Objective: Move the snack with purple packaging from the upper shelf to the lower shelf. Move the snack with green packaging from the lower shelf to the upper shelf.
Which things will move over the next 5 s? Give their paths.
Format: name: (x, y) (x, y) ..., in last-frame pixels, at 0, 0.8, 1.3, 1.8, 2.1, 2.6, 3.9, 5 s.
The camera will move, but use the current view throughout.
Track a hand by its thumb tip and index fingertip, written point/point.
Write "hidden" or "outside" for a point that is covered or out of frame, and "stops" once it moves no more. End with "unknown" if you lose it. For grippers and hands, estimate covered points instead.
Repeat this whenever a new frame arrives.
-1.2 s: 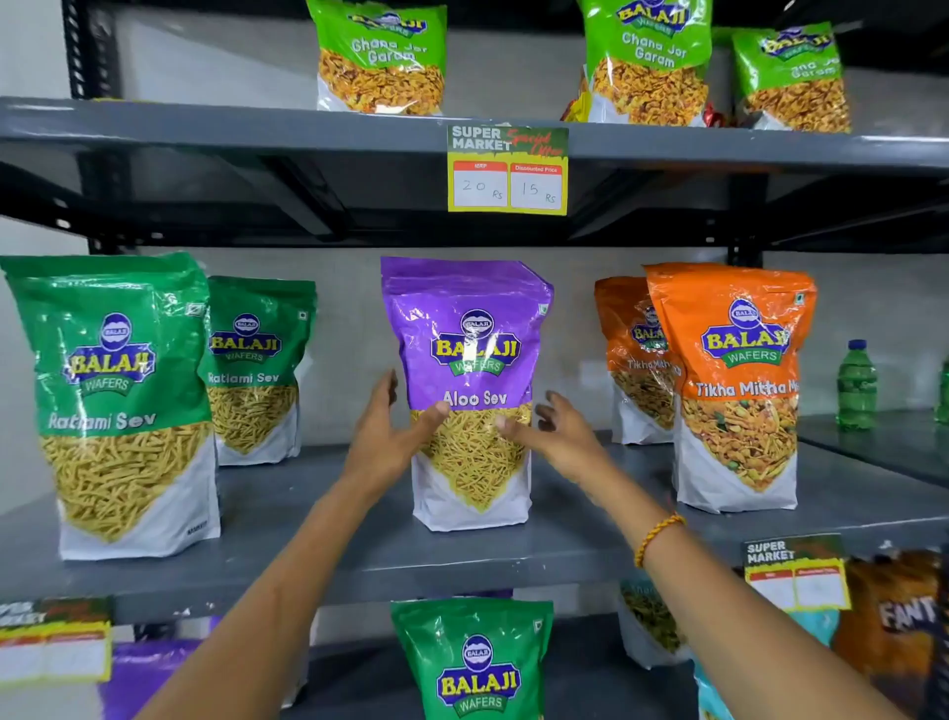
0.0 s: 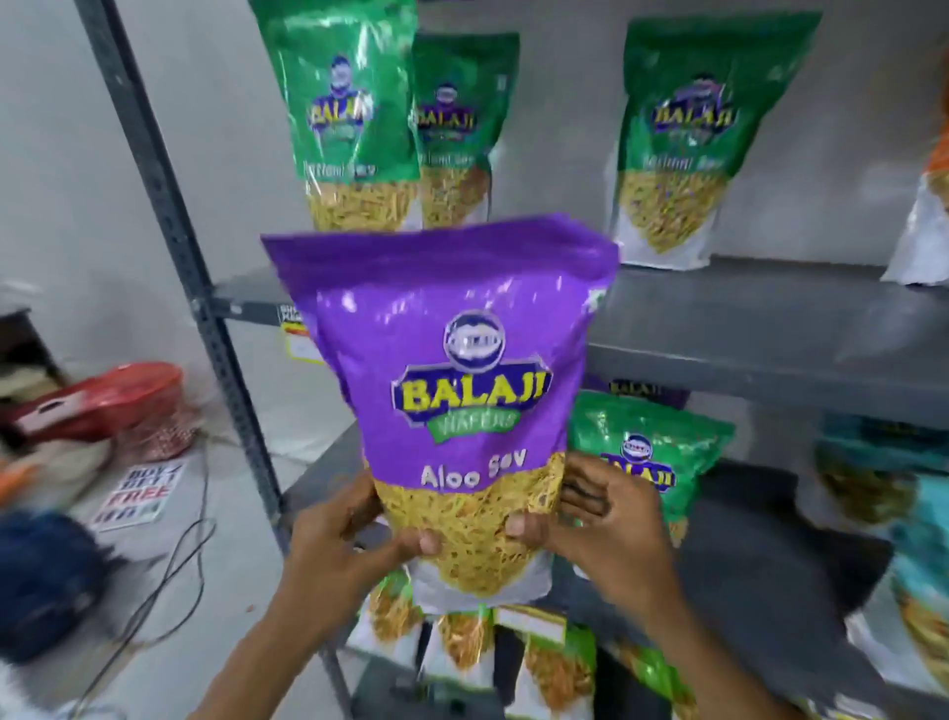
purple Balaji Aloo Sev pouch: (463, 416) (490, 466) stops
green Balaji Ratlami Sev pouch: (641, 468) (641, 468) (641, 468) (642, 489) (711, 556) (820, 274) (710, 147) (688, 196)
left hand: (445, 554)/(430, 490) (475, 515)/(462, 478) (558, 559)/(552, 506) (612, 545)/(605, 522) (661, 612)/(663, 584) (736, 429)/(720, 374) (663, 292)/(653, 265) (531, 461)/(514, 455)
right hand: (506, 544)/(519, 473) (499, 506)/(513, 483) (647, 520)/(665, 532) (647, 553)/(663, 533) (720, 634)/(740, 602) (809, 465)/(836, 391) (700, 273)/(721, 259) (554, 442)/(559, 437)

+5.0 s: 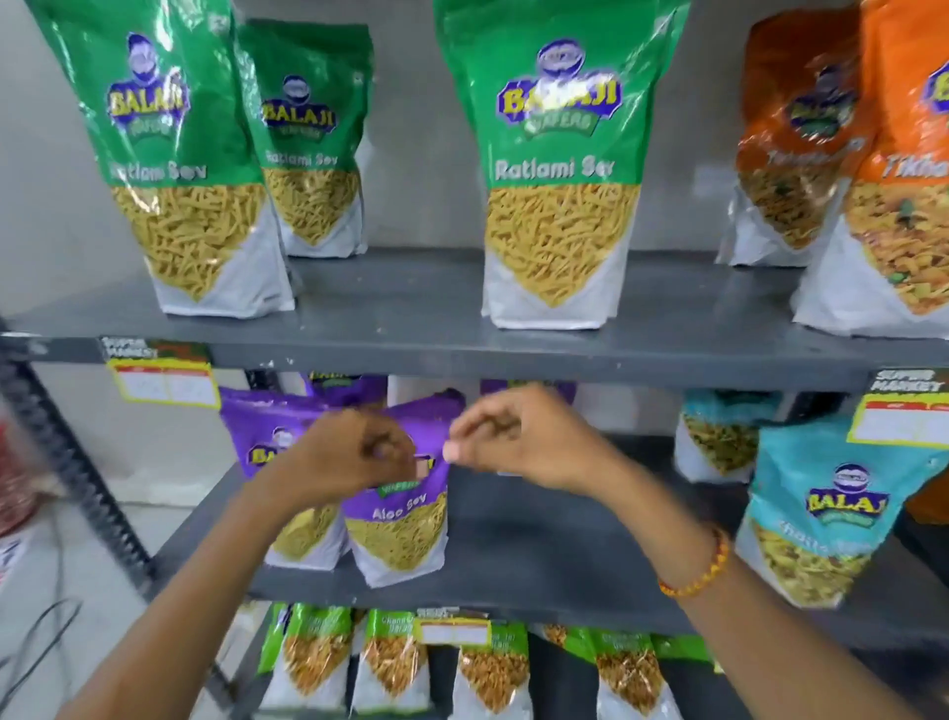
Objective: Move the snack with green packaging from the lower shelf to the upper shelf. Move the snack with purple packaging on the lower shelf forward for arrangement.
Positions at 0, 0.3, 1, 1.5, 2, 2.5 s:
purple Balaji Aloo Sev pouch: (397, 497) (398, 487) (510, 475) (537, 480) (540, 491) (537, 491)
left hand: (427, 477)/(410, 473) (383, 582)/(360, 556) (486, 540)/(466, 502) (528, 538)/(496, 500) (534, 548)/(508, 523) (531, 546)/(508, 519)
right hand: (446, 455)/(452, 449) (437, 541)/(468, 502) (525, 545)/(528, 510) (549, 544)/(562, 507) (551, 557)/(564, 538) (548, 550)/(564, 536)

